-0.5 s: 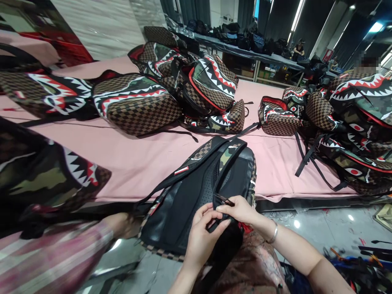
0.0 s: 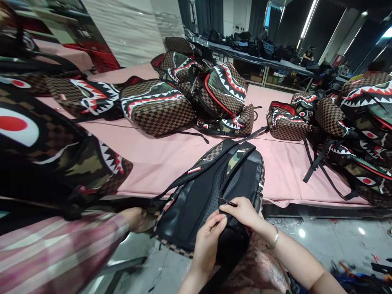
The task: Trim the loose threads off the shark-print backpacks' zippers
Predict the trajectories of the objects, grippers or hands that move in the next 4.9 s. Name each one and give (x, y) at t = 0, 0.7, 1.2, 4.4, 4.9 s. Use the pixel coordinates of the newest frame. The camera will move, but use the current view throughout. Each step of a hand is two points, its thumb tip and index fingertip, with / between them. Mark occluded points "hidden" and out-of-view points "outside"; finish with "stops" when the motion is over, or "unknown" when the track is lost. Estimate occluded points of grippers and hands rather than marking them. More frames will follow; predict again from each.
checkered shark-print backpack: (209, 198) (212, 196) (213, 197) (240, 150) (252, 154)
small black thread snips: (227, 202) (251, 223) (249, 223) hidden hidden
right hand: (222, 206)/(231, 214) (247, 226)/(249, 226) (243, 225)/(245, 226) (247, 184)/(255, 166) (253, 194)/(255, 171)

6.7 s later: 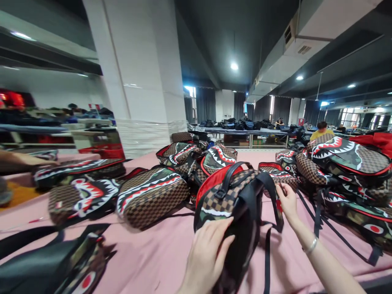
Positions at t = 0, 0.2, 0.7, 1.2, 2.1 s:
checkered shark-print backpack: (233, 225) (238, 229) (238, 231) (235, 235) (236, 231)
small black thread snips: (282, 189) (264, 190) (259, 197) (256, 201) (251, 198)
left hand: (229, 240)/(232, 223) (222, 227)/(224, 213) (224, 215)/(229, 215) (222, 209)/(225, 204) (227, 199)/(228, 206)
right hand: (277, 186)/(276, 187) (263, 190)/(261, 188) (256, 202)/(255, 192) (251, 204)/(254, 203) (245, 204)/(246, 201)

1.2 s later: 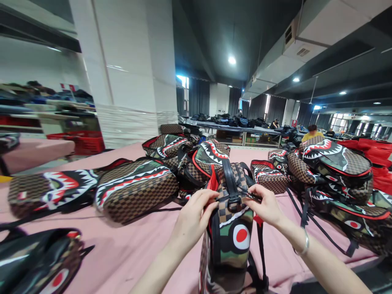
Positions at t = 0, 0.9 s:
left hand: (216, 202)/(219, 198) (221, 193)/(222, 200)
right hand: (245, 199)/(248, 198) (239, 199)/(240, 196)

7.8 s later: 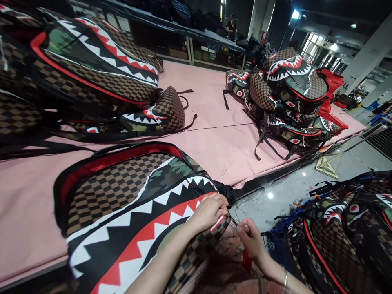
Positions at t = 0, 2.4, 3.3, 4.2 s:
checkered shark-print backpack: (141, 220) (147, 223) (150, 225) (153, 226)
small black thread snips: (236, 223) (229, 228) (230, 211) (223, 219)
left hand: (225, 210)/(225, 215) (199, 231)/(201, 238) (227, 260)/(233, 260) (228, 259)/(234, 261)
right hand: (238, 228)/(239, 231) (232, 227)/(227, 239) (233, 213)/(231, 209) (225, 218)/(222, 218)

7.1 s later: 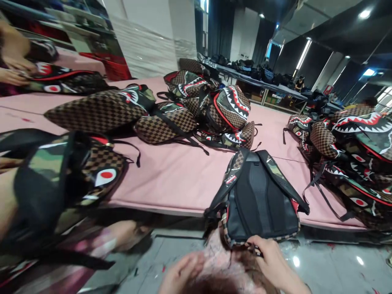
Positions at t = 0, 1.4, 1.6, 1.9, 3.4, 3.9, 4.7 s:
checkered shark-print backpack: (258, 198) (256, 205) (256, 205) (258, 205) stops
small black thread snips: hidden (244, 227) (243, 226) (242, 229) (240, 226) (239, 227) (230, 200)
left hand: (193, 252)/(198, 252) (225, 236)/(221, 220) (227, 237)/(222, 221) (228, 236)/(223, 220) (227, 236)/(223, 220) (227, 237)/(223, 221) (229, 233)/(214, 219)
right hand: (256, 254)/(245, 248) (247, 236)/(243, 226) (246, 235)/(242, 225) (247, 235)/(242, 228) (245, 233)/(241, 226) (240, 235)/(238, 227) (224, 206)/(231, 210)

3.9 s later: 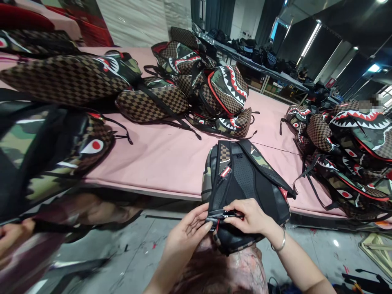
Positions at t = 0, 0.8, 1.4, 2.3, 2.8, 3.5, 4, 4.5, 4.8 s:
checkered shark-print backpack: (246, 194) (248, 194) (245, 195) (245, 195) (246, 195) (246, 205) (193, 210) (232, 207) (243, 198)
small black thread snips: (225, 213) (218, 186) (220, 204) (210, 207) (211, 207) (206, 231) (219, 229) (232, 227) (222, 228)
left hand: (211, 222)/(209, 206) (214, 219)/(199, 204) (199, 217)/(203, 211) (202, 217)/(205, 211) (203, 217)/(206, 212) (190, 227)/(192, 226) outside/(138, 292) unknown
right hand: (225, 221)/(224, 212) (211, 191)/(218, 196) (224, 208)/(222, 203) (214, 211)/(213, 208) (216, 211)/(215, 208) (197, 239)/(200, 230) unknown

